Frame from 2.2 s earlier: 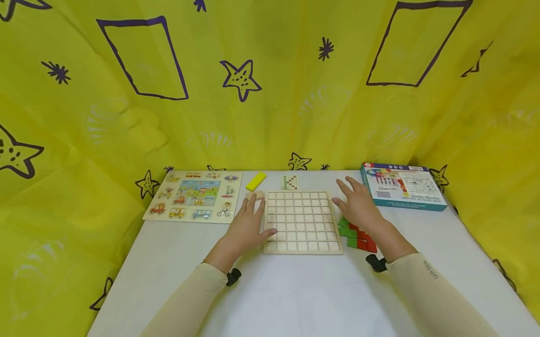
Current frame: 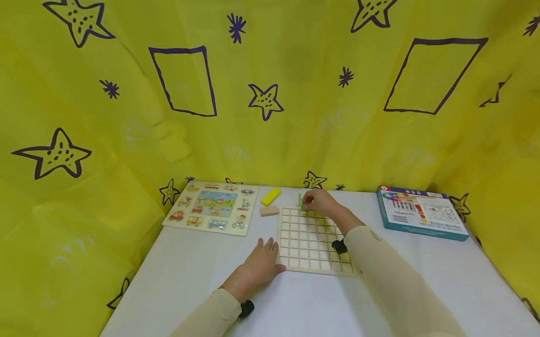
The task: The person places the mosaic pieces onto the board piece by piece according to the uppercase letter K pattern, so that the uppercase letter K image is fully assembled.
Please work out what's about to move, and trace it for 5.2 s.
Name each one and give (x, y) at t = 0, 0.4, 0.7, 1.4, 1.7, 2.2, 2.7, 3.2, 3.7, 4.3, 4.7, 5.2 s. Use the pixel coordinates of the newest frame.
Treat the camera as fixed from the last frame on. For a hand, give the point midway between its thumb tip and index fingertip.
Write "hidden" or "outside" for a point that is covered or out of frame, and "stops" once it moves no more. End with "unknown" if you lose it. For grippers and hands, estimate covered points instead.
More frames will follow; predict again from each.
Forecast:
green square mosaic tile: hidden (379, 240) (379, 240) (379, 240) (379, 240) (379, 240) (379, 240) (378, 239) (377, 237) (340, 211) (315, 208) (295, 212)
right hand: (307, 207) (300, 208) (297, 209) (297, 208) (307, 201) (351, 214) (378, 237) (381, 241) (379, 237) (344, 209) (319, 206) (300, 211)

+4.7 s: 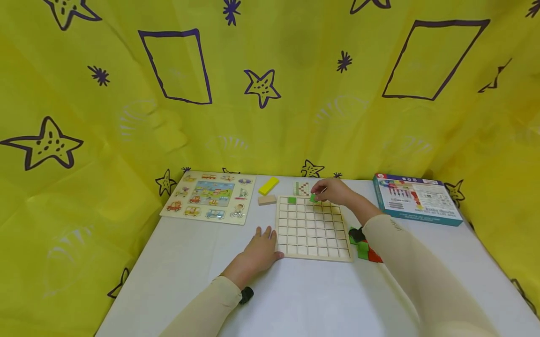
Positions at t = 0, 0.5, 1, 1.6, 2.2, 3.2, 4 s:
green square mosaic tile: (313, 198) (293, 202) (292, 206) stops
right hand: (317, 196) (298, 201) (295, 205) (295, 206) (298, 202) (363, 222) (368, 231)

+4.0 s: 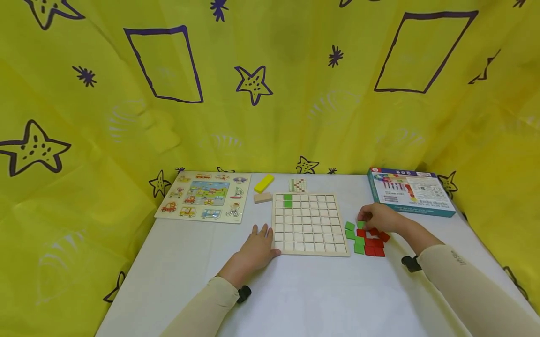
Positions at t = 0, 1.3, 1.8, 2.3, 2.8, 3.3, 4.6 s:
green square mosaic tile: (361, 225) (309, 204) (297, 206) (288, 213) stops
right hand: (365, 227) (313, 203) (302, 205) (291, 212) (291, 213) (292, 213) (351, 222)

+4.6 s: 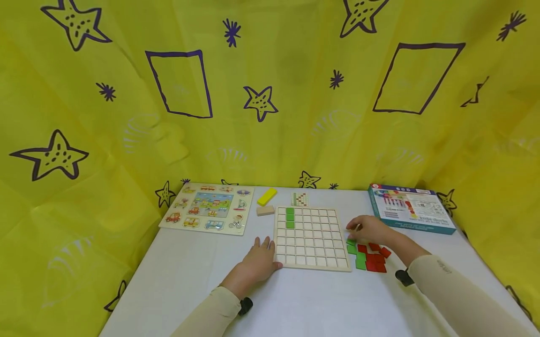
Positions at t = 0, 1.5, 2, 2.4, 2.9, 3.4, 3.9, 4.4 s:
green square mosaic tile: (351, 242) (350, 237) (334, 220) (305, 223) (289, 231) stops
right hand: (351, 234) (352, 239) (337, 220) (310, 223) (292, 231) (292, 232) (289, 233) (288, 235)

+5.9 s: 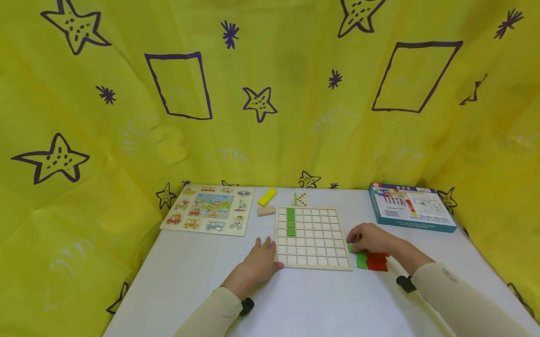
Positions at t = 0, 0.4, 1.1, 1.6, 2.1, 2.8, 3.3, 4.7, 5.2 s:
green square mosaic tile: (352, 248) (351, 247) (310, 230) (291, 239) stops
right hand: (353, 248) (353, 249) (313, 230) (293, 238) (292, 240) (290, 243) (290, 241) (363, 256) (363, 255)

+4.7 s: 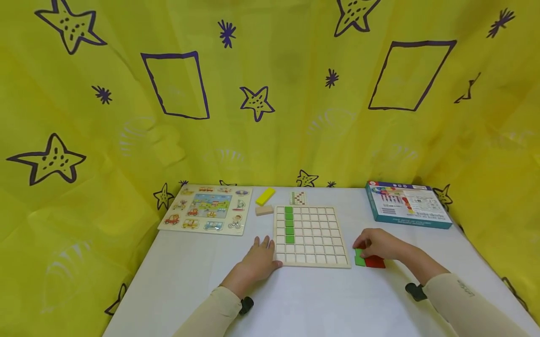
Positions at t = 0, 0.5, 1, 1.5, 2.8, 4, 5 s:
green square mosaic tile: (359, 253) (359, 251) (344, 236) (315, 237) (289, 248) stops
right hand: (361, 254) (361, 252) (347, 237) (319, 236) (293, 248) (357, 251) (356, 253)

